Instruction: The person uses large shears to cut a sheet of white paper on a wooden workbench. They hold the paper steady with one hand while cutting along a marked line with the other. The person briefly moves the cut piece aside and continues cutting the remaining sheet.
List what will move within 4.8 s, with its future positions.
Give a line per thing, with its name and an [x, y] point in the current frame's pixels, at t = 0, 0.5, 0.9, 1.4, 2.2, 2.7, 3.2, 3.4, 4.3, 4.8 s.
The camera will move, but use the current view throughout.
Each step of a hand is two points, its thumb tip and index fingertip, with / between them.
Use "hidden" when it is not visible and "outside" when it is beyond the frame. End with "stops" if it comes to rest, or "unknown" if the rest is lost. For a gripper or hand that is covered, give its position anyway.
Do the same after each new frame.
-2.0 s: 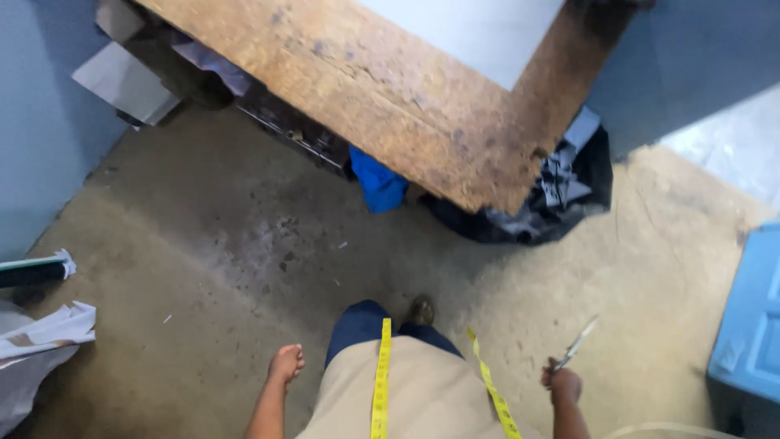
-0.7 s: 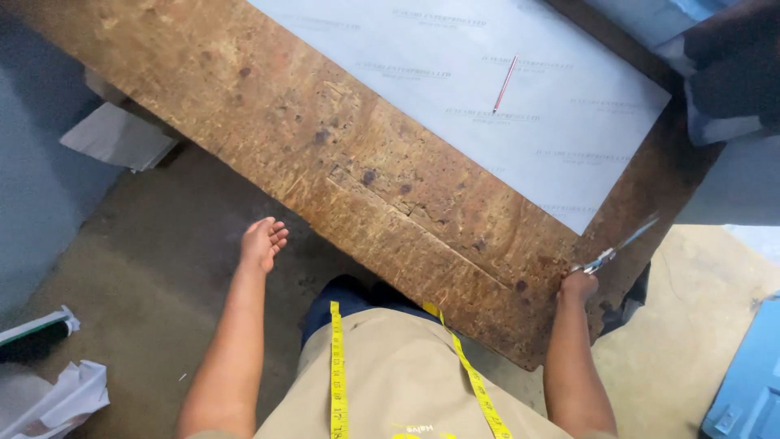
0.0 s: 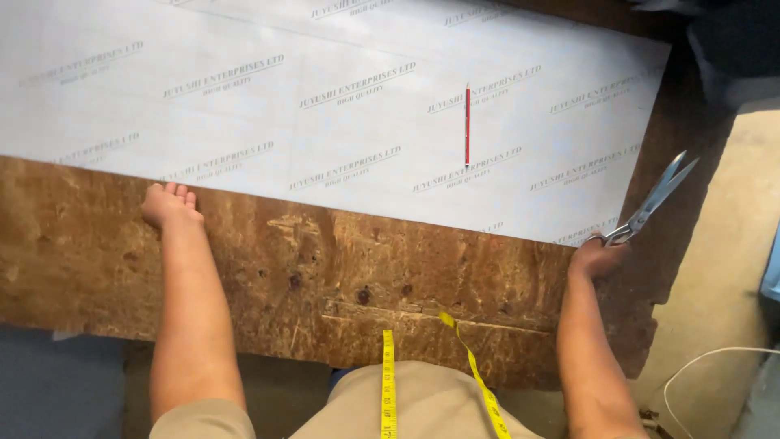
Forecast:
large metal shears: [639, 219] [634, 195] [638, 190] [631, 189] [644, 175] [708, 165] [701, 148] [688, 191] [673, 198] [666, 196]
large white printed paper sheet: [329, 104] [344, 109] [341, 112] [333, 99] [342, 99] [359, 108] [464, 162] [482, 209] [507, 210] [509, 212]
red pencil: [468, 126] [468, 126] [468, 126] [468, 126] [468, 126] [468, 126] [486, 141] [518, 208] [538, 228] [538, 228]
left hand: [154, 180]/[161, 185] [138, 129]/[149, 124] [145, 156]/[141, 160] [150, 159]/[145, 163] [140, 170]/[128, 171] [401, 135]/[387, 123] [485, 167]/[488, 163] [510, 224]/[516, 220] [547, 225]/[518, 223] [547, 225]/[520, 223]
right hand: [597, 232]/[617, 237] [599, 214]/[616, 218] [603, 221]/[612, 222] [602, 225]/[610, 230] [616, 212]/[622, 223] [701, 203]/[732, 213] [732, 181]/[734, 179] [714, 218]/[722, 208] [699, 226]/[708, 214] [694, 221]/[714, 213]

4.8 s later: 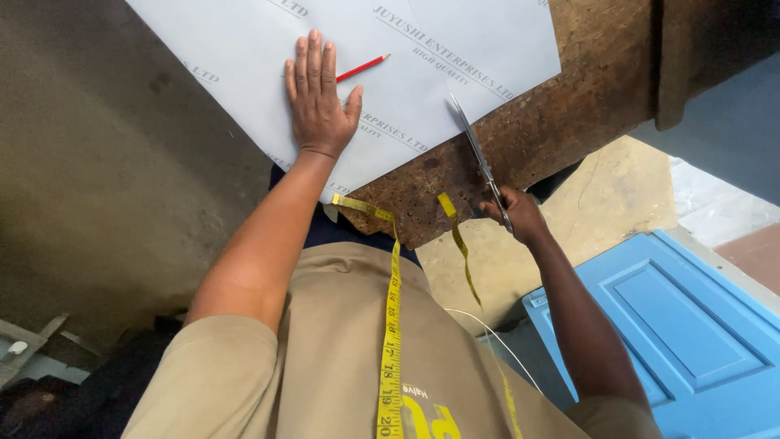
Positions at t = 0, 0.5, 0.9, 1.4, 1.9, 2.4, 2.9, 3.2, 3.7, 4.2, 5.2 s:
large metal shears: [484, 167] [481, 171] [474, 143] [473, 145] [466, 129] [453, 101] [451, 93] [442, 77] [432, 51] [427, 47] outside
large white printed paper sheet: [362, 67] [360, 62] [361, 64] [360, 60] [359, 60] [353, 51] [354, 48] [347, 37] [346, 31] [346, 29] [335, 20]
right hand: [479, 204]/[497, 211] [476, 206]/[490, 215] [468, 187]/[487, 193] [466, 183]/[488, 190] [462, 170]/[484, 177] [443, 145]/[463, 153] [441, 140]/[467, 148] [432, 126]/[459, 135] [424, 104]/[462, 111] [419, 100]/[452, 108] [392, 47]/[425, 57]

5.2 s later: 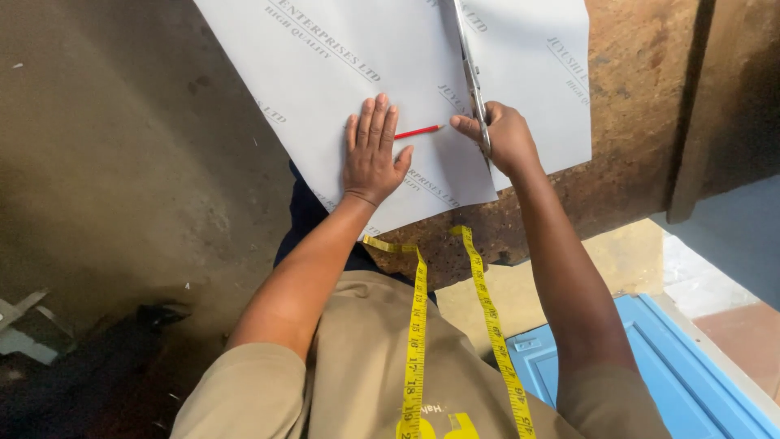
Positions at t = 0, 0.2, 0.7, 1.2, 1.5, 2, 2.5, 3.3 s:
large metal shears: [470, 71] [472, 76] [466, 49] [462, 25] [458, 16] outside outside outside
large white printed paper sheet: [406, 88] [407, 88] [407, 86] [407, 83] [406, 82] [407, 75] [405, 70] [395, 57]
right hand: [451, 120]/[477, 131] [451, 122]/[477, 133] [443, 91]/[470, 104] [438, 72]/[464, 84] [436, 62]/[469, 74] [430, 30]/[461, 41] [424, 16]/[452, 27] outside

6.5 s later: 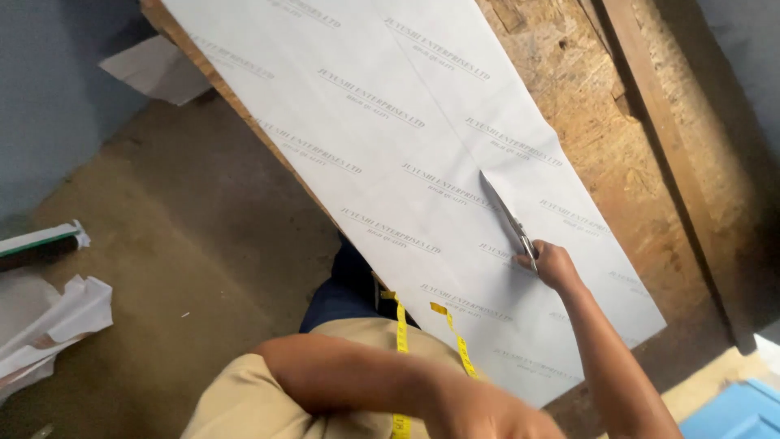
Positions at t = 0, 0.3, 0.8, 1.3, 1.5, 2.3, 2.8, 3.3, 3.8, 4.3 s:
large metal shears: [517, 227] [519, 232] [518, 227] [511, 216] [509, 216] [499, 195] [495, 192] [486, 179] [477, 160] [477, 160]
red pencil: hidden [404, 126] [373, 134] stops
right hand: [517, 257]/[536, 261] [516, 262]/[536, 265] [519, 260]/[542, 261] [513, 247]/[533, 245] [515, 248]/[533, 247] [499, 227]/[524, 226] [495, 224]/[525, 220] [488, 212]/[514, 211] [474, 193]/[503, 191] [476, 194]/[504, 188]

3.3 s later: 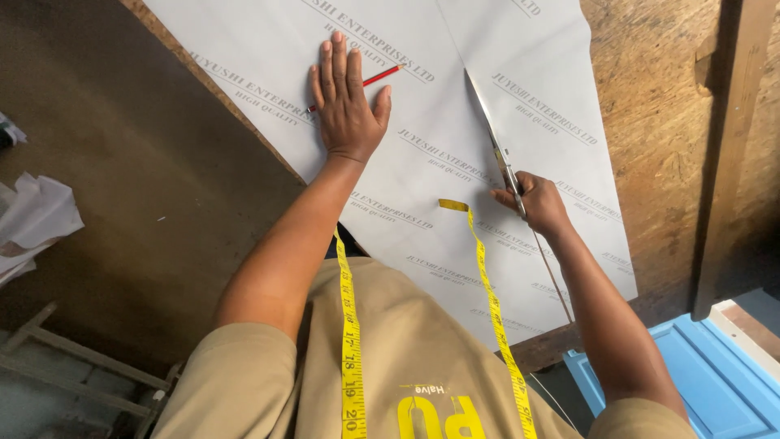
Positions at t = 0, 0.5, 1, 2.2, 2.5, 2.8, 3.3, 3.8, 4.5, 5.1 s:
large metal shears: [498, 152] [492, 133] [492, 130] [472, 77] [465, 62] [463, 51] [467, 44] [448, 11] outside outside
large white printed paper sheet: [427, 132] [426, 128] [427, 124] [420, 114] [417, 115] [418, 115] [414, 109] [404, 108] [402, 100] [399, 96]
left hand: [388, 85]/[357, 51] [387, 84]/[357, 50] [387, 85]/[357, 50] [386, 83]/[355, 49] [385, 83]/[355, 48] [385, 85]/[355, 49] [465, 123]/[468, 81] [477, 128]/[481, 86] stops
right hand: [493, 194]/[524, 199] [481, 175]/[517, 179] [483, 173]/[518, 175] [460, 127]/[495, 131] [453, 113]/[490, 117] [450, 103]/[489, 105] [461, 106]/[487, 116] [436, 69]/[465, 81] [423, 36]/[456, 47] [417, 20]/[448, 29]

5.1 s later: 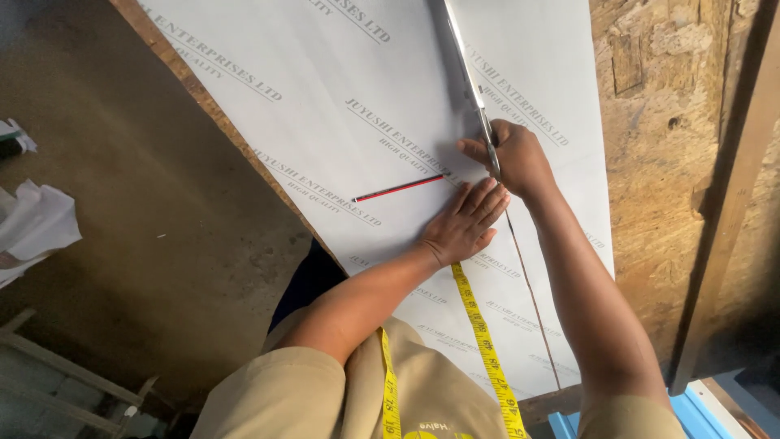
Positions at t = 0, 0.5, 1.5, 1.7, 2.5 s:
large metal shears: [479, 100] [471, 80] [449, 8] outside outside
large white printed paper sheet: [420, 168] [420, 162] [421, 161] [420, 154] [419, 148]
right hand: [459, 145]/[484, 153] [453, 128]/[478, 138] [428, 69]/[455, 77] [419, 52]/[449, 60] [407, 5]/[446, 13]

